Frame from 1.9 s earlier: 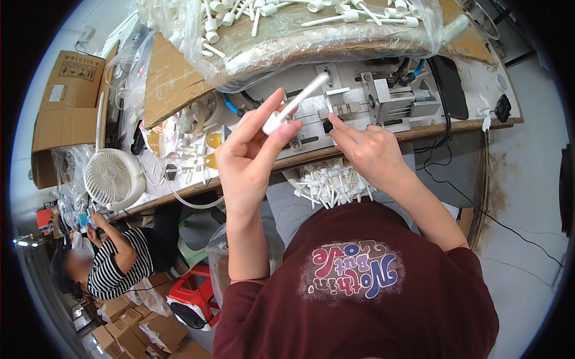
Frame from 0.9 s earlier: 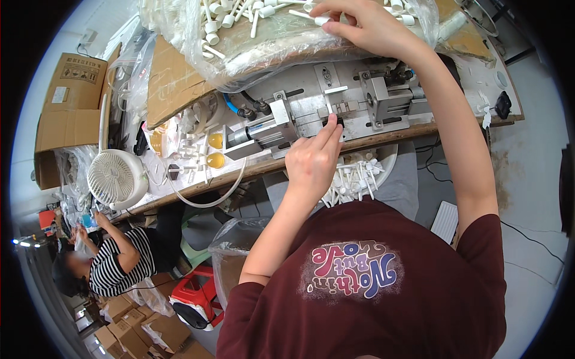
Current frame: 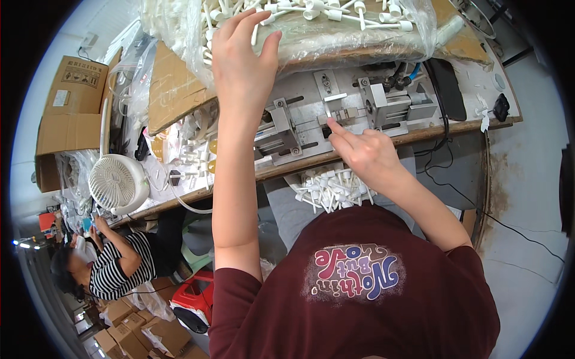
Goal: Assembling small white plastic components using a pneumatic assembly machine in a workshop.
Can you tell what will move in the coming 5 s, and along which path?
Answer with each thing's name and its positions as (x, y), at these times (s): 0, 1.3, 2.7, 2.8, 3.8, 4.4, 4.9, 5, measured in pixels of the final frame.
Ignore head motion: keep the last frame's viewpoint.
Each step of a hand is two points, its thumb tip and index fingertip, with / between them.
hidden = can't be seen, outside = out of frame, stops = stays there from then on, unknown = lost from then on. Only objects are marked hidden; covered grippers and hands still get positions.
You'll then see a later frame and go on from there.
handful of white plastic stems: hidden (345, 8) (394, 100) (402, 91) (383, 142) (381, 144) (373, 164) (369, 144)
white plastic stem with cap: hidden hidden (338, 149) (332, 140) (327, 133) hidden hidden hidden
white plastic stem with cap: hidden hidden hidden hidden (352, 151) (329, 118) (331, 129) hidden
white plastic stem with cap: hidden hidden hidden hidden hidden hidden (348, 137) (331, 135)
left hand: (275, 35)/(265, 15) (336, 161)/(336, 140) (332, 171)/(335, 144) (335, 166)/(333, 141) (357, 160)/(351, 142) (337, 152)/(337, 136) (349, 170)/(348, 153) (339, 163)/(339, 147)
right hand: (347, 150)/(340, 142) (363, 19)/(347, 11) (397, 108)/(388, 94) (399, 98)/(395, 85) (357, 151)/(358, 143) (363, 154)/(369, 153) (356, 162)/(357, 151) (375, 151)/(365, 139)

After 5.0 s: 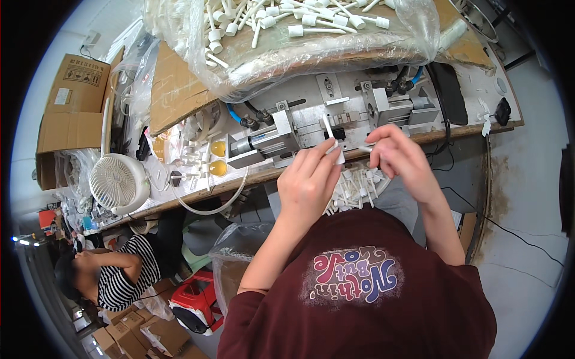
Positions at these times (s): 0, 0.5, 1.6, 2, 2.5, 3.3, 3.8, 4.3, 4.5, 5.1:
handful of white plastic stems: (370, 149) (395, 142) (330, 113) (335, 134) hidden hidden hidden hidden hidden hidden
white plastic stem with cap: (332, 139) (330, 121) hidden hidden hidden hidden hidden hidden hidden hidden
white plastic stem with cap: (311, 31) (311, 31) (330, 33) (292, 65) (327, 125) (333, 123) (330, 118) hidden hidden hidden
handful of white plastic stems: hidden hidden hidden hidden (307, 15) (356, 27) (363, 84) (368, 118) (397, 118) (386, 144)
white plastic stem with cap: hidden hidden hidden hidden hidden hidden hidden (329, 136) (332, 129) (331, 121)
left hand: (340, 167)/(341, 152) (336, 156)/(338, 141) (318, 34)/(321, 23) (306, 87)/(292, 66) (334, 158)/(333, 141) (338, 160)/(340, 145) (339, 155)/(338, 141) (338, 162)/(333, 143) (338, 162)/(338, 147) (348, 165)/(346, 138)
right hand: (376, 156)/(367, 143) (390, 160)/(391, 140) (346, 150)/(342, 144) (339, 133)/(341, 114) (327, 19)/(317, 8) (350, 31)/(351, 15) (366, 94)/(360, 76) (362, 131)/(362, 120) (380, 120)/(389, 110) (381, 142)/(382, 136)

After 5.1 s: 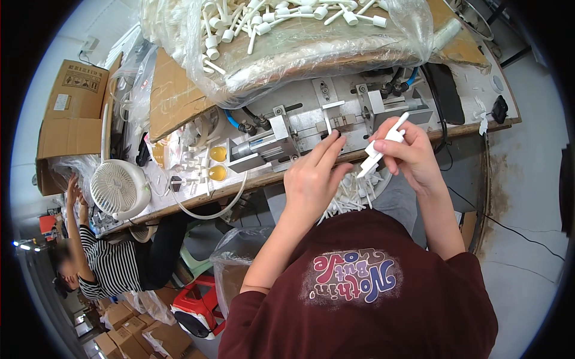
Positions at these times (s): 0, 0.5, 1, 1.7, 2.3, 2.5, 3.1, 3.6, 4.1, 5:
handful of white plastic stems: (382, 146) (376, 142) (386, 139) (379, 172) (390, 127) (389, 122) (330, 126) (331, 136) hidden hidden
white plastic stem with cap: hidden (361, 174) (328, 126) (331, 140) hidden hidden hidden hidden hidden hidden
white plastic stem with cap: hidden hidden hidden (356, 150) (328, 123) (329, 122) hidden hidden hidden hidden
white basin of plastic parts: (350, 192) (350, 192) (350, 192) (350, 192) (350, 192) (350, 192) (350, 192) (350, 192) (339, 188) (340, 187)
left hand: (345, 167)/(343, 141) (358, 195)/(356, 162) (336, 159)/(336, 143) (359, 177)/(352, 154) (337, 158)/(336, 142) (335, 158)/(334, 144) (351, 208)/(352, 194) (328, 214)/(319, 193) (333, 199)/(318, 172) (313, 188)/(301, 181)
right hand: (377, 144)/(378, 138) (373, 142)/(370, 139) (390, 132)/(384, 128) (369, 137)/(372, 159) (401, 141)/(390, 119) (399, 145)/(389, 118) (345, 162)/(340, 151) (347, 162)/(343, 143) (358, 205)/(355, 176) (363, 194)/(363, 181)

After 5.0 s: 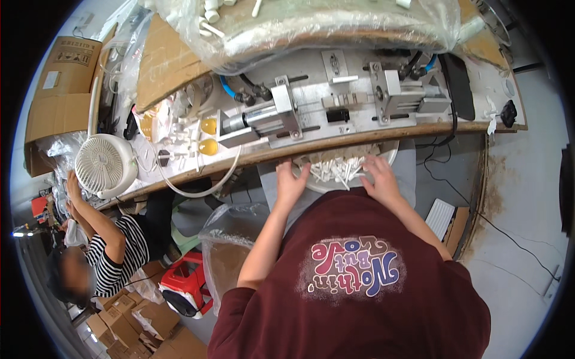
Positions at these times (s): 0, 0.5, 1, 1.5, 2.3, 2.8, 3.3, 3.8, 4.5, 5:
handful of white plastic stems: hidden hidden (286, 0) (365, 55) (403, 144) (400, 141) (388, 144) (399, 132) (388, 131) (384, 134)
white plastic stem with cap: hidden hidden hidden hidden (344, 120) (336, 98) (340, 113) hidden hidden hidden
white plastic stem with cap: hidden hidden hidden hidden hidden hidden (373, 150) (342, 105) (336, 100) (336, 98)
white basin of plastic parts: (340, 168) (354, 170) stops
left hand: (310, 166)/(298, 158) (336, 184)/(338, 169) (338, 189)/(341, 181) (328, 141)/(325, 115) (341, 147)/(343, 127) (341, 138)/(344, 121) (366, 172)/(373, 141) (339, 144)/(344, 127) (335, 138)/(334, 128) (336, 136)/(333, 128)
right hand: (362, 177)/(363, 164) (332, 67)/(328, 55) outside (342, 47)/(328, 14) (396, 132)/(396, 116) (400, 131)/(396, 115) (384, 142)/(378, 124) (386, 131)/(384, 113) (373, 152)/(383, 111) (371, 156)/(386, 119)

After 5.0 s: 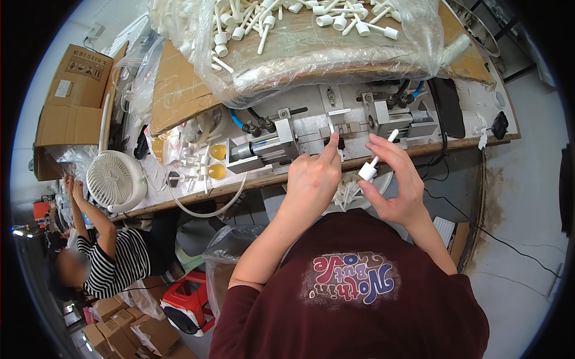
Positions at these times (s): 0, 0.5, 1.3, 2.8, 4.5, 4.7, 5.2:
handful of white plastic stems: (376, 160) (367, 152) (333, 132) (338, 175) hidden hidden hidden
handful of white plastic stems: hidden hidden hidden hidden (321, 10) (309, 10) (324, 19)
left hand: (332, 163)/(330, 156) (332, 165)/(331, 155) (340, 216)/(334, 198) (340, 214)/(332, 204) (350, 202)/(341, 191) stops
right hand: (363, 181)/(374, 147) (364, 179)/(366, 159) (344, 176)/(337, 158) (373, 39)/(372, 18) (349, 17)/(321, 2) (337, 12)/(309, 3) (341, 18)/(320, 13)

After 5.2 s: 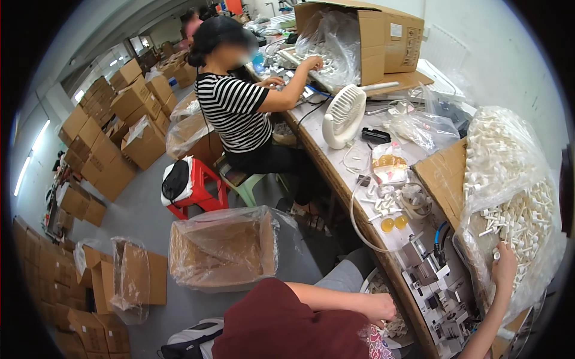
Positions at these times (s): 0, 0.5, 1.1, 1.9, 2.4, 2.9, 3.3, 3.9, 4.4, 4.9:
handful of white plastic stems: (497, 253) (518, 261) (519, 265) (508, 275) (465, 309) (474, 320) (460, 333) (437, 334) (443, 334) (434, 328)
white plastic stem with cap: hidden hidden hidden hidden (454, 311) (442, 309) (442, 296) (443, 302) hidden hidden
white plastic stem with cap: hidden hidden hidden hidden hidden hidden hidden (441, 321) (441, 296) (439, 302)
left hand: (378, 329)/(384, 319) (382, 331)/(388, 321) (440, 308)/(451, 300) (455, 297)/(469, 274) (444, 314)/(457, 301) (422, 319)/(435, 312) (418, 310)/(429, 306) (420, 329)/(437, 319) (418, 310)/(428, 306) (419, 332)/(436, 322)
right hand: (500, 262)/(500, 249) (513, 256)/(518, 249) (522, 267)/(521, 260) (516, 279)/(515, 267) (468, 307)/(466, 299) (473, 316)/(473, 310) (458, 324)/(463, 322) (430, 328)/(442, 323) (439, 327)/(449, 322) (431, 329)/(444, 321)

